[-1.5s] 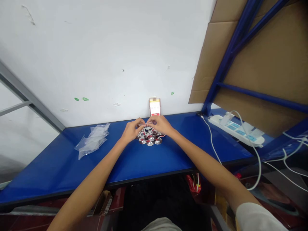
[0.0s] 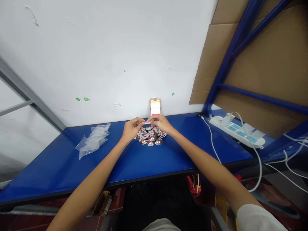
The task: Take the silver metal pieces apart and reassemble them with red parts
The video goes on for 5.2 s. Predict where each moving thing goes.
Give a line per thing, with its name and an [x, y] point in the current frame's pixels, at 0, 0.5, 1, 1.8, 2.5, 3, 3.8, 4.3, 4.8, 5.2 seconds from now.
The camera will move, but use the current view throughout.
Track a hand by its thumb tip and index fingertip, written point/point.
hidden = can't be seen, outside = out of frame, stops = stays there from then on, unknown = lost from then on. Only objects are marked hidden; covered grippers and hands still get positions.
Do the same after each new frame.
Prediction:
small clear plastic bag: [147, 123] [144, 122] [144, 123] [146, 126] [147, 125] [146, 125] [145, 125] [146, 125] [131, 118] [117, 124]
left hand: [145, 123]/[145, 122] [142, 123]/[144, 122] [146, 124]/[144, 122] [144, 127]/[146, 127] [147, 126]/[146, 128] [146, 125]/[145, 128] [145, 125]/[145, 128] [146, 125]/[146, 128] [131, 119]/[131, 119] [115, 123]/[114, 122]

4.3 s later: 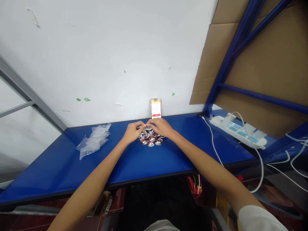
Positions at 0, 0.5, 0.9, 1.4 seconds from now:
small clear plastic bag: [146, 125] [131, 119] [118, 124] hidden
left hand: [146, 126]/[146, 129] [131, 119]/[132, 120] [115, 123]/[115, 122] [124, 123]/[123, 120]
right hand: [148, 125]/[147, 127] [151, 122]/[150, 120] [155, 122]/[153, 122] [151, 128]/[150, 127]

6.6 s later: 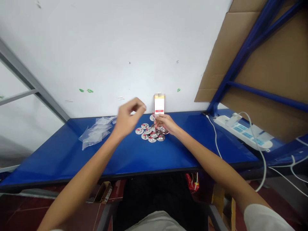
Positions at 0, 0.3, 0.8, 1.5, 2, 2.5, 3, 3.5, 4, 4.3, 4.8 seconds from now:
silver metal disc: [153, 117] [153, 117] [153, 118] [152, 118] [154, 117] [151, 118] [140, 117] [144, 119] stops
silver metal disc: hidden hidden hidden hidden [145, 127] [145, 127] [145, 127] [145, 126] [150, 120] [151, 121] [152, 121]
small red plastic part: hidden hidden [151, 118] [150, 119] [131, 124] hidden hidden hidden hidden hidden hidden
left hand: [144, 108]/[145, 108] [151, 117]/[150, 115] [151, 119]/[151, 116] [153, 121]/[152, 120] [128, 126]/[129, 125] [148, 120]/[149, 118] [141, 120]/[143, 120] [144, 126]/[146, 126] [150, 119]/[150, 120] [149, 118]/[149, 117] [150, 123]/[151, 122]

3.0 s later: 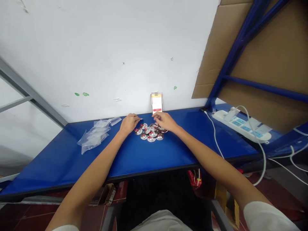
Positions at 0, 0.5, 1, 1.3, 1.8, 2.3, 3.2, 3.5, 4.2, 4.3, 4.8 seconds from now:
silver metal disc: [144, 126] [143, 126] [147, 119] [149, 120] [150, 120] [151, 117] [149, 119] [148, 118] [142, 120] stops
small red plastic part: hidden hidden hidden [147, 118] [149, 121] [129, 127] [127, 122] hidden hidden hidden hidden
left hand: [139, 120]/[141, 120] [142, 126]/[144, 126] [148, 119]/[148, 119] [146, 118]/[147, 116] [148, 122]/[148, 122] [126, 127]/[124, 126] [133, 125]/[131, 125] [147, 118]/[146, 120] [140, 119]/[140, 117] [143, 120]/[143, 118] [144, 123]/[145, 123]
right hand: [156, 119]/[152, 117] [155, 120]/[151, 121] [150, 121]/[147, 121] [150, 119]/[150, 122] [152, 119]/[153, 122] [154, 117]/[155, 120] [153, 118]/[153, 121] [151, 117]/[150, 121] [154, 119]/[151, 120] stops

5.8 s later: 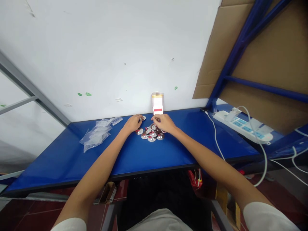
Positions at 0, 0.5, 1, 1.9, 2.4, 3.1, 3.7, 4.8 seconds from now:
silver metal disc: [140, 131] [140, 131] [145, 122] [150, 119] [149, 119] [151, 117] [150, 119] [142, 119]
small red plastic part: [138, 131] [138, 131] hidden hidden [147, 120] [126, 127] [130, 128] hidden
left hand: [141, 121]/[144, 120] [139, 131]/[139, 130] [142, 124]/[142, 124] [149, 121]/[151, 118] [145, 121]/[146, 120] [125, 130]/[125, 127] [128, 132]/[129, 129] [140, 117]/[140, 118]
right hand: [155, 120]/[151, 121] [155, 121]/[151, 121] [147, 128]/[142, 119] [150, 115]/[149, 122] [152, 119]/[152, 124] [154, 119]/[151, 121] stops

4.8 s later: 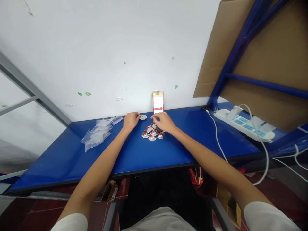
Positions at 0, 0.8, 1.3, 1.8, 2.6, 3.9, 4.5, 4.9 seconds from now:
silver metal disc: [149, 129] [149, 129] [150, 118] [152, 116] [153, 117] [150, 120] stops
small red plastic part: hidden hidden [150, 119] [151, 117] [129, 123] [127, 125] [128, 127] [129, 127]
left hand: [141, 116]/[140, 117] [140, 113]/[141, 114] [144, 116]/[145, 118] [150, 118]/[151, 116] [129, 123]/[128, 124] [129, 125]/[128, 124] [127, 126]/[129, 126] [130, 126]/[131, 128]
right hand: [155, 118]/[150, 119] [147, 129]/[146, 128] [149, 117]/[151, 117] [153, 114]/[154, 115] [153, 114]/[154, 115] [151, 118]/[152, 119] stops

